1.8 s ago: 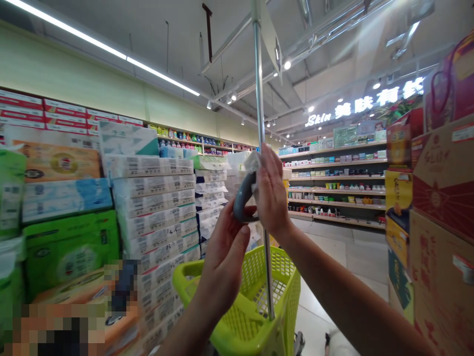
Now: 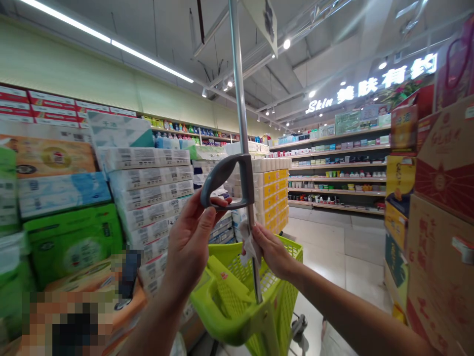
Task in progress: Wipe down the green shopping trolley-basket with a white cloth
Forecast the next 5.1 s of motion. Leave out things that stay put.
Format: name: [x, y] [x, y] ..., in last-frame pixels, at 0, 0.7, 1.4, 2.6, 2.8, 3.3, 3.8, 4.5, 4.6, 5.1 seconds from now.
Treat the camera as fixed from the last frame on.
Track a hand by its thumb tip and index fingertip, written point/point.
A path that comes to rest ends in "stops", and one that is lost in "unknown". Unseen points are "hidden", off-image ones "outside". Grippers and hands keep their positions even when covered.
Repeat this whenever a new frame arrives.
white cloth: [247, 242] [241, 271] [258, 298] [249, 292] [248, 299] [240, 297] [238, 290] [246, 297] [248, 296] [250, 295]
left hand: [216, 208]/[215, 192] [230, 235]/[227, 219] [255, 289]/[253, 281] [236, 300]/[230, 287] [237, 295]/[232, 299] [236, 289]/[232, 299] [237, 292]/[233, 283] [239, 300]/[233, 296] stops
right hand: [253, 226]/[245, 236] [243, 259]/[231, 264] [257, 300]/[255, 304] [253, 285]/[246, 285] [251, 291]/[242, 284] [240, 316]/[235, 283] [243, 296]/[235, 287] [245, 314]/[247, 287] [242, 317]/[250, 281] [244, 318]/[240, 320]

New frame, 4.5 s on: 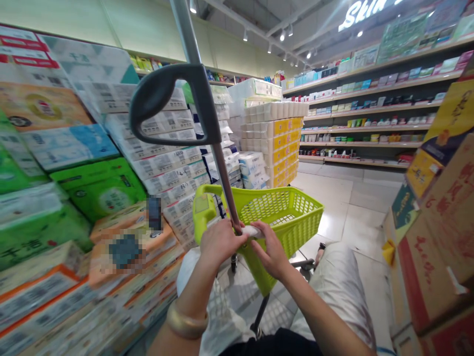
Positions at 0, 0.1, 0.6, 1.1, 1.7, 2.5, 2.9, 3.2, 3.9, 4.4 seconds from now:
white cloth: [252, 231] [254, 231] [256, 230] [255, 230] [258, 228] [249, 230] [258, 231] [240, 232] [247, 235] [253, 236]
left hand: [245, 234]/[240, 231] [245, 234]/[241, 231] [245, 234]/[240, 230] [243, 235]/[239, 225] [239, 239]/[236, 227] [238, 231]/[228, 229] [235, 232]/[227, 234] [234, 231]/[225, 230] [230, 233]/[223, 234] [230, 235]/[222, 233]
right hand: [251, 243]/[252, 224] [248, 245]/[255, 220] [250, 246]/[246, 248] [257, 228]/[252, 217] [259, 225]/[253, 227] [252, 227]/[248, 231] [258, 229]/[254, 232] [242, 233]/[238, 233] [249, 239]/[243, 233] [257, 236]/[251, 232]

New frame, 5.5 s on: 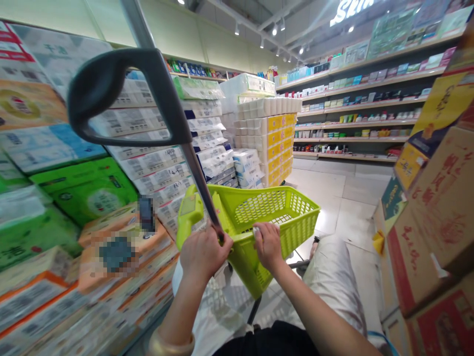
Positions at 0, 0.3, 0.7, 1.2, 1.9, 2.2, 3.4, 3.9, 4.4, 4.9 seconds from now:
white cloth: [256, 230] [240, 235] [249, 232] [265, 232] [273, 230] [264, 235] [251, 246] [254, 237] [262, 231] [267, 232]
left hand: [223, 233]/[214, 231] [224, 233]/[215, 232] [223, 234]/[215, 232] [218, 233]/[208, 217] [242, 248]/[245, 227] [241, 248]/[244, 226] [244, 250]/[247, 227] [243, 250]/[245, 228] [243, 253]/[244, 236] [245, 236]/[240, 244]
right hand: [258, 231]/[252, 227] [240, 237]/[235, 232] [251, 234]/[245, 230] [266, 232]/[261, 227] [269, 233]/[271, 224] [259, 239]/[260, 234] [247, 256]/[241, 251] [253, 247]/[251, 232] [262, 236]/[258, 229] [266, 232]/[262, 228]

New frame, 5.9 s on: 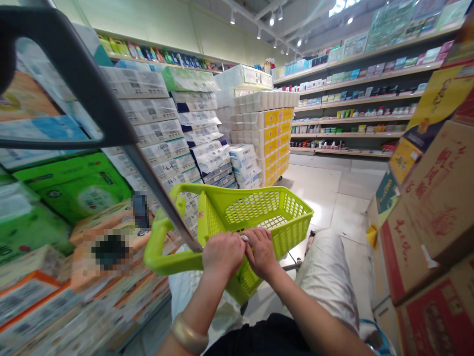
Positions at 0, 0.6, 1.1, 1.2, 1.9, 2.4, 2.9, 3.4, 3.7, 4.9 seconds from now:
white cloth: [245, 238] [247, 237] [247, 234] [247, 234] [246, 232] [271, 226] [263, 230] [288, 231] [249, 234] [292, 235]
left hand: [239, 238]/[235, 244] [239, 238]/[236, 244] [239, 236]/[236, 242] [239, 236]/[235, 242] [233, 232]/[229, 239] [223, 230]/[218, 237] [245, 247]/[248, 228] [243, 250]/[245, 230] [244, 245]/[245, 229] [245, 251]/[247, 232]
right hand: [244, 243]/[240, 239] [246, 241]/[242, 236] [251, 234]/[247, 235] [246, 237]/[242, 236] [246, 234]/[243, 231] [272, 226]/[268, 223] [262, 235]/[260, 228] [289, 231]/[287, 227] [251, 235]/[249, 229] [292, 239]/[289, 231]

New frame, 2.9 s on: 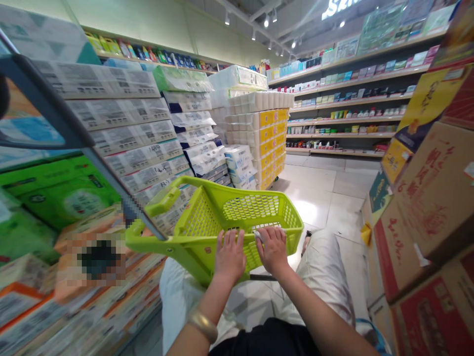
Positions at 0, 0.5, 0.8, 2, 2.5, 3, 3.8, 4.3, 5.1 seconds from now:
green shopping trolley with metal pole: [230, 222] [230, 224] [229, 224] [233, 225] [239, 227] [241, 226] [239, 230] stops
white cloth: [259, 232] [284, 233] [245, 237] [288, 237] [288, 250] [274, 249] [262, 270] [250, 263] [261, 271]
left hand: [241, 251]/[243, 231] [239, 254]/[241, 233] [240, 249]/[241, 232] [240, 254]/[243, 235] [241, 260]/[245, 241] [238, 258]/[244, 241] [221, 240]/[227, 239] [225, 236]/[227, 242] [228, 237]/[229, 244]
right hand: [258, 238]/[256, 231] [286, 232]/[283, 228] [247, 238]/[245, 232] [288, 240]/[285, 232] [286, 250]/[283, 242] [273, 251]/[271, 245] [259, 273]/[261, 272] [246, 264]/[242, 253] [258, 274]/[251, 259]

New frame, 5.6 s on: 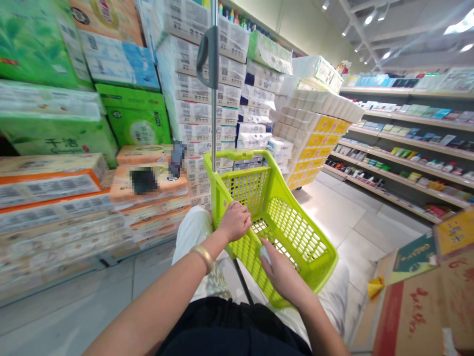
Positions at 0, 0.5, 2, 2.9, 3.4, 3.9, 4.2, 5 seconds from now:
green shopping trolley with metal pole: [265, 218] [264, 218] [265, 217] [265, 217] [265, 216] [269, 212] [273, 209] [267, 210]
white cloth: [265, 255] [257, 243] [272, 266] [260, 246] [269, 260] [270, 257] [270, 261] [292, 250]
left hand: [250, 217]/[248, 224] [250, 217]/[248, 224] [250, 217]/[249, 224] [250, 218]/[249, 225] [251, 217]/[249, 225] [252, 210]/[248, 217] [252, 203]/[255, 204] [255, 262]/[259, 238]
right hand: [262, 258]/[257, 240] [254, 245]/[252, 230] [268, 270]/[264, 248] [258, 251]/[256, 233] [266, 262]/[262, 242] [268, 261]/[265, 239] [270, 266]/[266, 243] [291, 250]/[288, 243]

